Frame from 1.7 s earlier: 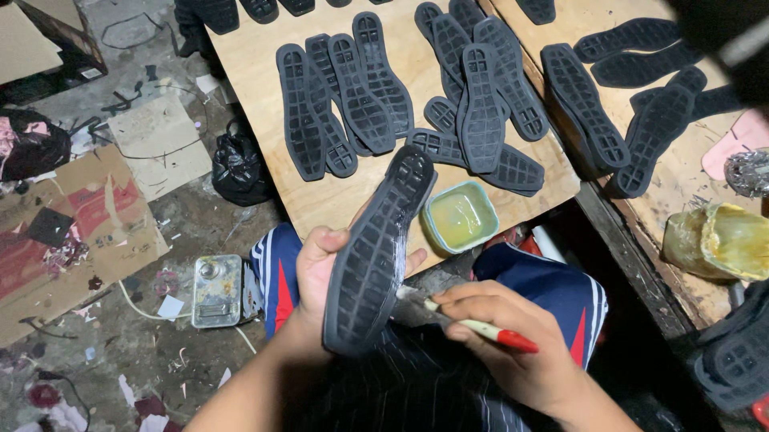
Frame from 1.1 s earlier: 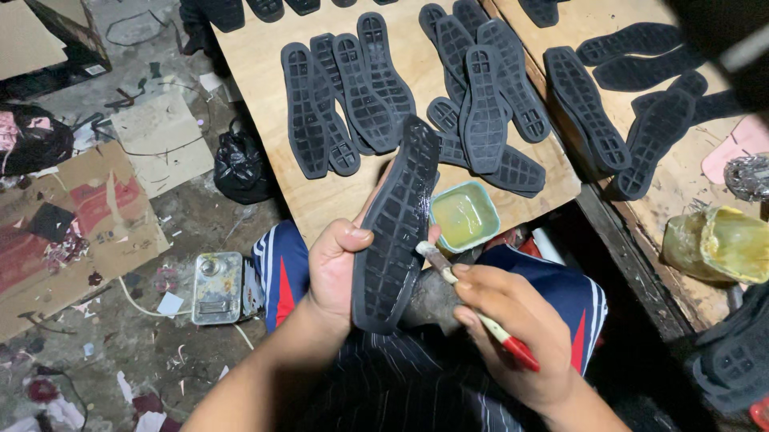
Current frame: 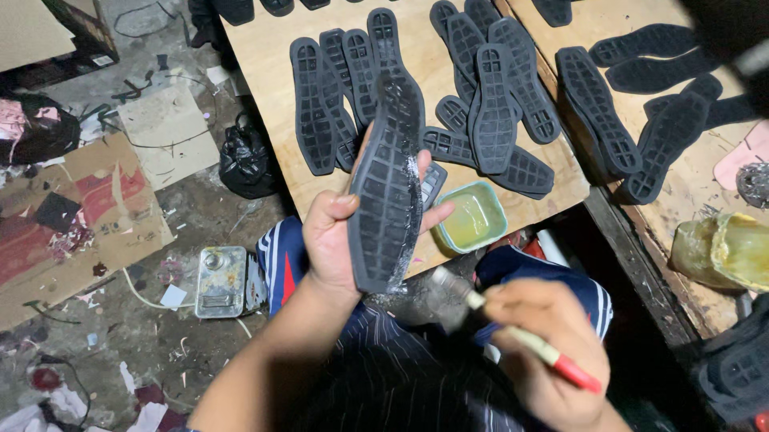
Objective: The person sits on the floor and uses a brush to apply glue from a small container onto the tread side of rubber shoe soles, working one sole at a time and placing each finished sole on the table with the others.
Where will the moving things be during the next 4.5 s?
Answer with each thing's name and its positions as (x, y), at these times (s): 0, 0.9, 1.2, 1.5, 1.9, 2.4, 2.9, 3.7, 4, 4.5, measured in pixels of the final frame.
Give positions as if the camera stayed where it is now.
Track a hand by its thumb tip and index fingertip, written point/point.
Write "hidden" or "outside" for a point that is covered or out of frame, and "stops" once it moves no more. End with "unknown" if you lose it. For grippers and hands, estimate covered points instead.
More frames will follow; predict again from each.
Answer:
black rubber shoe sole: (389, 186) (393, 217) (439, 211) (428, 218) (423, 215) (411, 207) (440, 237) (376, 232) (348, 224) (361, 237)
brush with red-tipped cream handle: (517, 332) (518, 271) (499, 283) (482, 315) (469, 323) (490, 346) (482, 294) (552, 218) (482, 226) (535, 250)
left hand: (348, 200)/(380, 123) (345, 188)/(392, 154) (411, 200)/(437, 154) (403, 194)/(423, 150) (395, 187)/(422, 148) (379, 178)/(406, 134) (378, 194)/(452, 173) (254, 229)/(388, 189) (233, 214)/(370, 183) (253, 220)/(375, 185)
right hand: (495, 332)/(490, 313) (524, 258)/(509, 255) (486, 292)/(491, 270) (457, 319)/(461, 305) (453, 336)/(454, 317) (474, 359)/(470, 342) (464, 304)/(469, 283) (533, 225)/(534, 211) (472, 229)/(479, 217) (544, 238)/(529, 236)

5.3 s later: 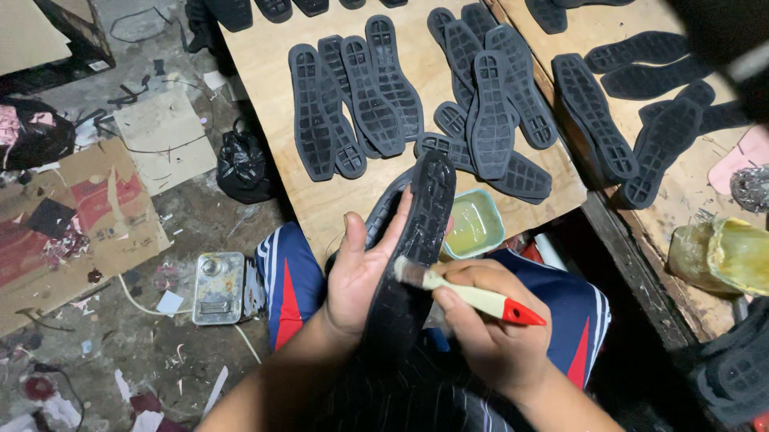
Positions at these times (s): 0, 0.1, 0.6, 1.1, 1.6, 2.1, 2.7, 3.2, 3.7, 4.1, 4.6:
black rubber shoe sole: (411, 258) (413, 256) (393, 281) (393, 278) (384, 291) (383, 285) (409, 234) (413, 226) (390, 203) (395, 188) (414, 201)
brush with red-tipped cream handle: (471, 295) (461, 310) (525, 224) (457, 273) (521, 217) (464, 281) (438, 304) (483, 262) (475, 317) (456, 357) (419, 379)
left hand: (346, 214)/(425, 187) (346, 212)/(428, 189) (332, 224)/(430, 218) (343, 214)/(426, 208) (321, 242)/(417, 234) (329, 227)/(417, 225) (340, 187)/(424, 175) (335, 178)/(428, 160) (303, 161)/(401, 129) (311, 148)/(400, 116) (333, 152)/(427, 125)
right hand: (437, 300)/(444, 285) (431, 310)/(439, 293) (501, 229)/(506, 211) (432, 283)/(436, 267) (506, 219)/(507, 211) (448, 277)/(450, 268) (418, 302)/(421, 288) (454, 277)/(456, 260) (446, 313)/(447, 292) (430, 357)/(425, 325) (400, 375)/(391, 347)

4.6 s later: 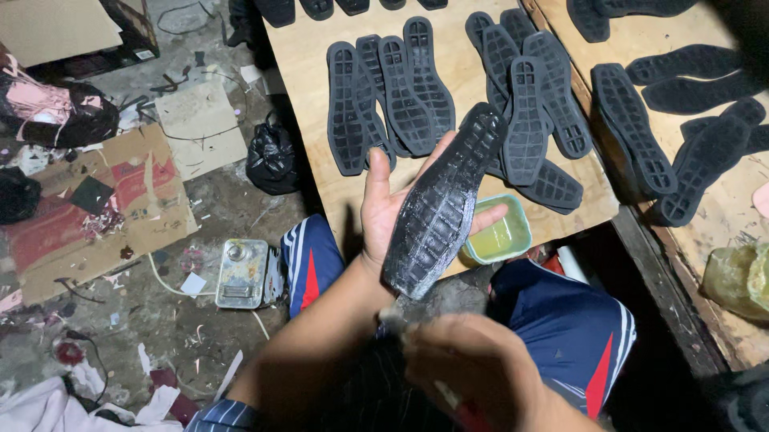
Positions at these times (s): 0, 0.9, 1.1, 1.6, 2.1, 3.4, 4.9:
black rubber shoe sole: (442, 202) (429, 249) (419, 277) (405, 291) (398, 289) (390, 263) (410, 304)
brush with red-tipped cream handle: (435, 378) (428, 349) (498, 253) (576, 218) (552, 252) (560, 223) (548, 223)
left hand: (367, 148)/(461, 127) (363, 177)/(467, 170) (367, 197)/(465, 200) (336, 218)/(454, 229) (328, 218)/(439, 224) (330, 197)/(428, 193) (337, 202)/(439, 225)
right hand: (416, 372)/(410, 343) (411, 358)/(415, 331) (474, 266)/(478, 246) (546, 220)/(550, 209) (543, 246)/(547, 232) (562, 210)/(554, 223) (502, 338)/(486, 242)

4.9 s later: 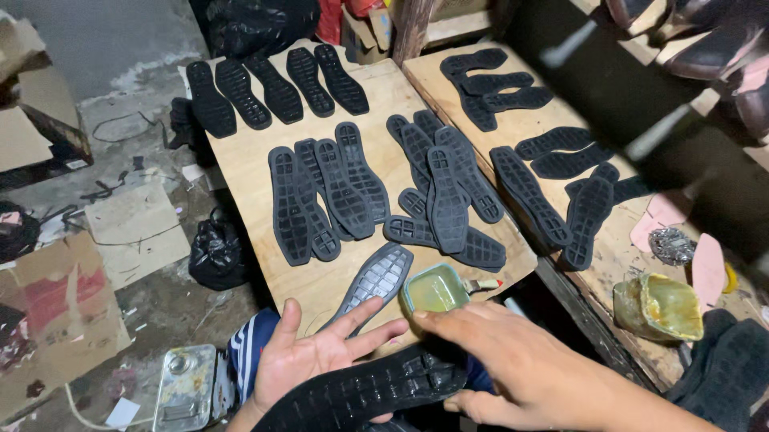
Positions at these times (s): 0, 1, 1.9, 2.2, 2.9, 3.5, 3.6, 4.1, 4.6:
black rubber shoe sole: (367, 386) (391, 31) (360, 67) (360, 69) (382, 106) stops
brush with red-tipped cream handle: (481, 286) (481, 286) (481, 286) (481, 286) (481, 286) (507, 272) (509, 275) (455, 283) (494, 300)
black rubber shoe sole: (367, 294) (367, 294) (367, 294) (367, 294) (367, 294) (362, 300) (358, 305) (268, 411) (316, 412)
left hand: (287, 294)/(387, 301) (298, 298)/(292, 294) (317, 309)/(305, 313) (292, 313)/(285, 311) (321, 346)/(301, 318) (339, 360)/(323, 326) (337, 361)/(313, 325) (202, 343)/(254, 329) (312, 371)/(343, 334)
right hand: (457, 403)/(427, 313) (398, 21)/outside (358, 102)/(405, 71) (372, 104)/(410, 77) (508, 295)/(491, 310) (509, 261)/(490, 263) (508, 261)/(490, 262) (445, 292)/(454, 284) (484, 307)/(483, 295)

